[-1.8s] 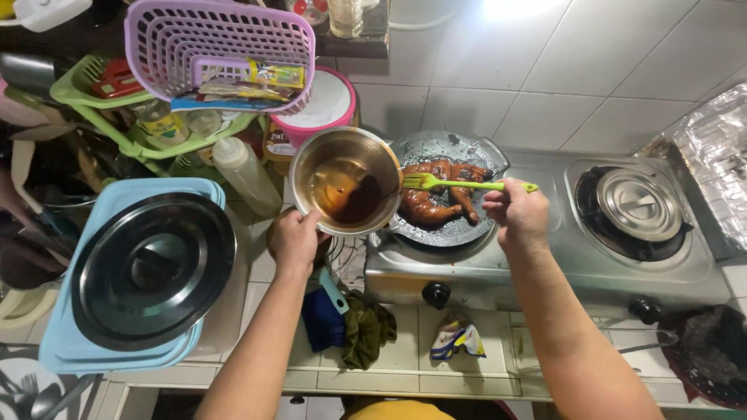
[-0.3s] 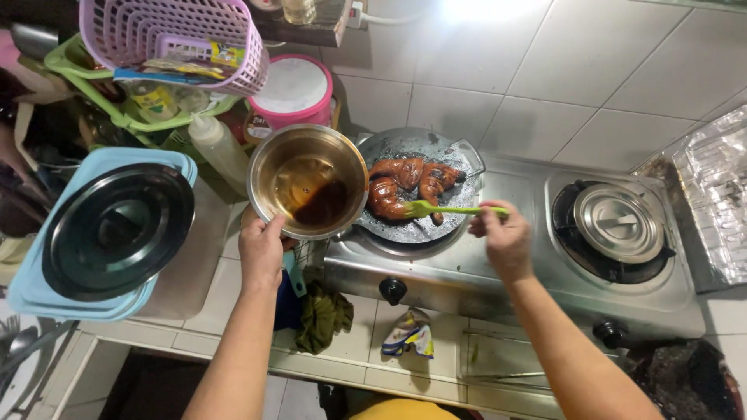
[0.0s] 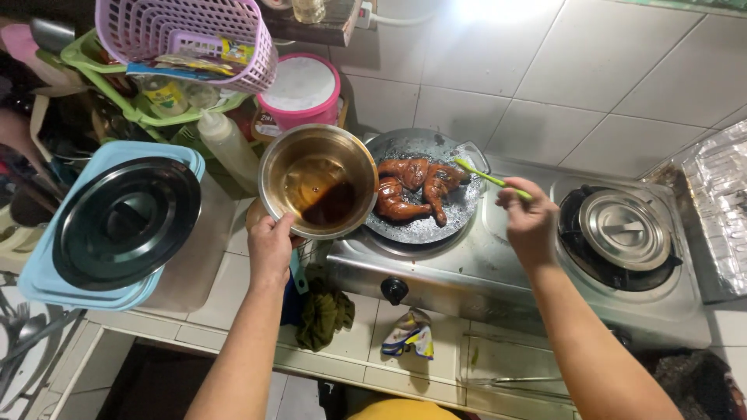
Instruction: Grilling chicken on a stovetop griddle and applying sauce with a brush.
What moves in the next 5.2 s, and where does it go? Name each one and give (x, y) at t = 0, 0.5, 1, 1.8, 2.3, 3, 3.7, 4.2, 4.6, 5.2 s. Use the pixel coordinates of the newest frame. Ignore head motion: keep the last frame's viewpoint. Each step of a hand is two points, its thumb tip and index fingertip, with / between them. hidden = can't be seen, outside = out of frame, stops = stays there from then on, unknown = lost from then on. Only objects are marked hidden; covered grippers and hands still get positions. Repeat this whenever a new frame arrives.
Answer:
stainless steel sauce bowl: (317, 181) (322, 179) (336, 173) (345, 165) (321, 161) (298, 165) (310, 164) (340, 161) (337, 158) (303, 160)
green silicone basting brush: (490, 178) (458, 206) (394, 193) (400, 190) (458, 159) (389, 168) (420, 169) (388, 186) (421, 176) (432, 166)
left hand: (288, 211)/(295, 215) (291, 206)/(298, 216) (301, 196)/(304, 211) (312, 187)/(317, 200) (293, 187)/(302, 196) (268, 191)/(276, 200) (278, 188)/(285, 198) (307, 185)/(303, 204) (309, 182)/(316, 191) (275, 185)/(284, 191)
right hand: (508, 189)/(505, 182) (472, 219)/(471, 207) (416, 187)/(411, 187) (436, 181)/(430, 183) (486, 154)/(483, 155) (390, 174)/(391, 173) (441, 176)/(436, 173) (417, 175)/(412, 177) (462, 172)/(453, 174) (463, 159)/(463, 158)

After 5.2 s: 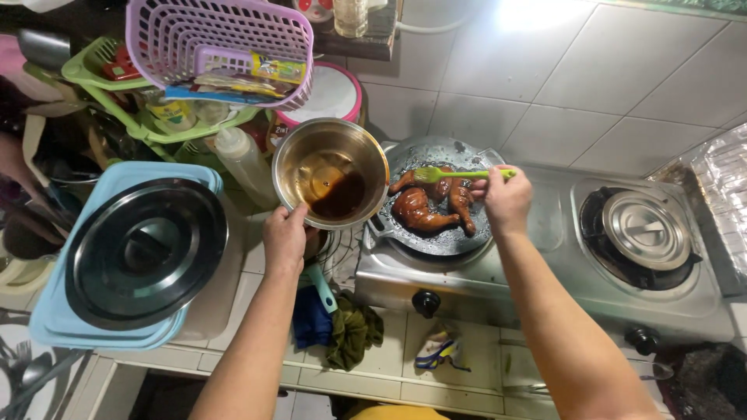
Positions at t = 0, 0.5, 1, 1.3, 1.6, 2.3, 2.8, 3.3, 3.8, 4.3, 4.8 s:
stainless steel sauce bowl: (330, 174) (333, 171) (343, 171) (369, 172) (422, 177) (405, 176) (381, 194) (373, 204) (374, 207) (370, 212) (362, 217)
green silicone basting brush: (462, 175) (456, 175) (459, 201) (504, 191) (482, 200) (506, 184) (527, 172) (515, 185) (519, 183) (524, 231) (528, 227)
left hand: (303, 202)/(311, 207) (302, 198)/(310, 201) (310, 198)/(317, 205) (336, 198)/(341, 210) (384, 201)/(387, 212) (377, 205)/(383, 210) (357, 228)/(364, 233) (349, 239)/(355, 243) (351, 244)/(356, 247) (346, 245)/(351, 250) (331, 249)/(338, 257)
right hand: (496, 167)/(494, 166) (484, 171)/(481, 170) (483, 214)/(479, 203) (546, 197)/(535, 193) (510, 186)/(501, 187) (549, 173)/(539, 177) (558, 163)/(550, 164) (535, 184)/(527, 183) (533, 191)/(526, 185) (552, 233)/(543, 227) (558, 226)/(549, 222)

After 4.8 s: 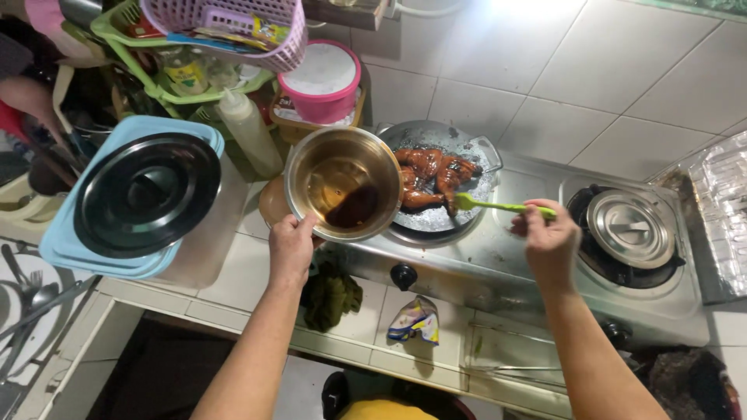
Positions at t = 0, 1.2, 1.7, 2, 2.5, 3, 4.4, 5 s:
stainless steel sauce bowl: (343, 183) (373, 173) (364, 170) (352, 175) (348, 177) (338, 180) (338, 186) (370, 173)
green silicone basting brush: (503, 207) (451, 199) (507, 181) (510, 158) (498, 173) (480, 180) (371, 216) (441, 200)
left hand: (311, 210)/(318, 219) (338, 198)/(344, 207) (336, 197)/(343, 204) (326, 204)/(333, 209) (320, 207)/(328, 210) (310, 207)/(317, 213) (306, 211)/(301, 228) (337, 197)/(340, 207)
right hand: (530, 206)/(524, 203) (496, 195)/(486, 197) (548, 178)/(538, 180) (540, 153)/(534, 152) (522, 175)/(516, 172) (500, 189)/(496, 182) (390, 209)/(387, 211) (483, 197)/(475, 199)

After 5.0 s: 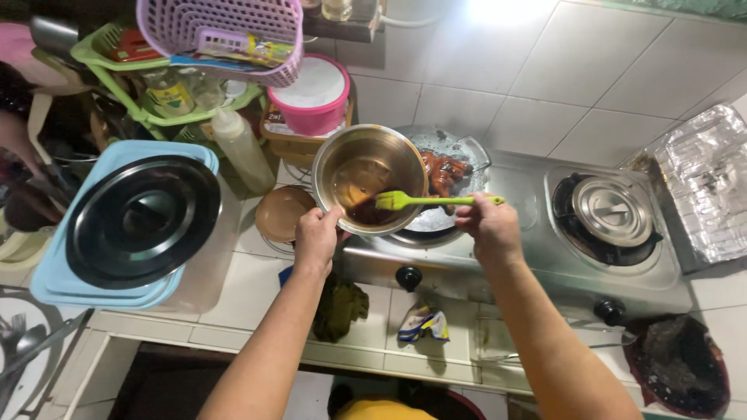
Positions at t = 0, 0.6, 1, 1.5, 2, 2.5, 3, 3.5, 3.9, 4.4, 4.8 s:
stainless steel sauce bowl: (370, 180) (360, 175) (344, 183) (347, 184) (354, 178) (330, 166) (321, 172) (320, 170) (322, 172) (316, 180) (314, 192)
green silicone basting brush: (439, 201) (489, 164) (494, 164) (476, 178) (404, 202) (451, 181) (438, 171) (459, 200) (465, 202) (423, 154) (457, 157)
left hand: (339, 206)/(343, 216) (337, 205)/(343, 212) (322, 215)/(328, 217) (322, 215)/(328, 221) (326, 207)/(323, 226) (304, 194)/(311, 202) (295, 199)/(301, 201) (293, 198)/(300, 203) (295, 201)/(301, 204) (291, 213)/(299, 217) (292, 225)/(298, 233)
right hand: (479, 194)/(471, 196) (523, 156)/(516, 159) (524, 160)/(517, 159) (521, 175)/(513, 172) (429, 189)/(424, 192) (485, 183)/(481, 184) (451, 172)/(448, 169) (476, 205)/(472, 199) (490, 203)/(485, 200) (447, 144)/(443, 145) (477, 157)/(472, 152)

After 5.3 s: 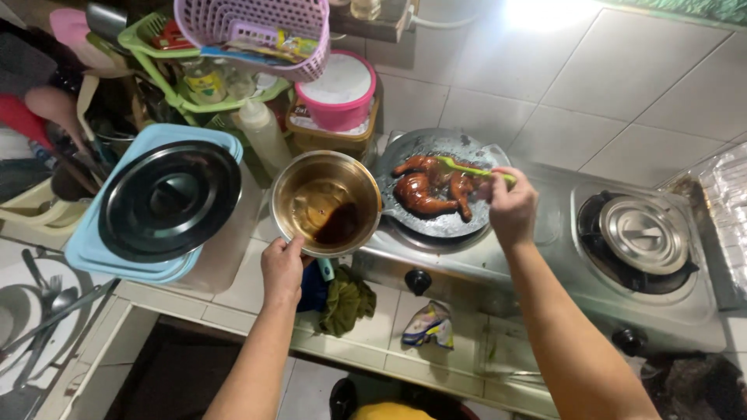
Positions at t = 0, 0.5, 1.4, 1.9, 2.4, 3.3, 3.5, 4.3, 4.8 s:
stainless steel sauce bowl: (326, 203) (299, 235) (267, 283) stops
green silicone basting brush: (475, 170) (373, 230) (303, 270) stops
left hand: (300, 235)/(306, 239) (277, 265)/(283, 274) (255, 315)/(264, 317) (304, 336)/(297, 338) (383, 363)/(364, 329) (382, 372)/(353, 305) (382, 373)/(353, 305) (378, 296)/(368, 253) (376, 290)/(375, 251)
right hand: (493, 176)/(485, 176) (403, 218)/(402, 218) (453, 279)/(455, 272) (592, 332)/(594, 320) (597, 382)/(595, 339) (528, 322)/(554, 289) (530, 321)/(555, 291) (531, 309)/(543, 291) (537, 308)/(551, 305)

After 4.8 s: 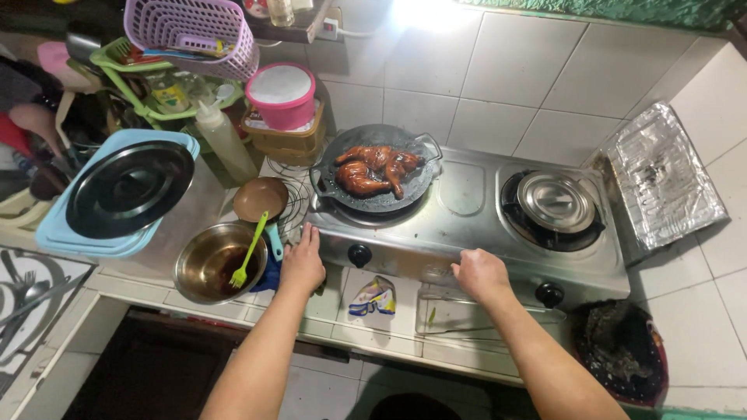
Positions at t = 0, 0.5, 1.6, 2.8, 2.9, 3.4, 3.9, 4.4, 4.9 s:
left hand: (313, 262)/(312, 228) (313, 258)/(313, 225) (304, 248)/(305, 225) (345, 322)/(332, 305) (347, 326)/(333, 310) (347, 333)/(332, 318) (338, 354)/(332, 341) (317, 352)/(313, 341) (324, 279)/(319, 248)
right hand: (452, 267)/(466, 265) (453, 267)/(468, 267) (449, 267)/(461, 259) (376, 332)/(379, 319) (371, 335)/(377, 321) (368, 340)/(375, 323) (399, 365)/(402, 346) (487, 357)/(490, 335) (463, 303)/(470, 281)

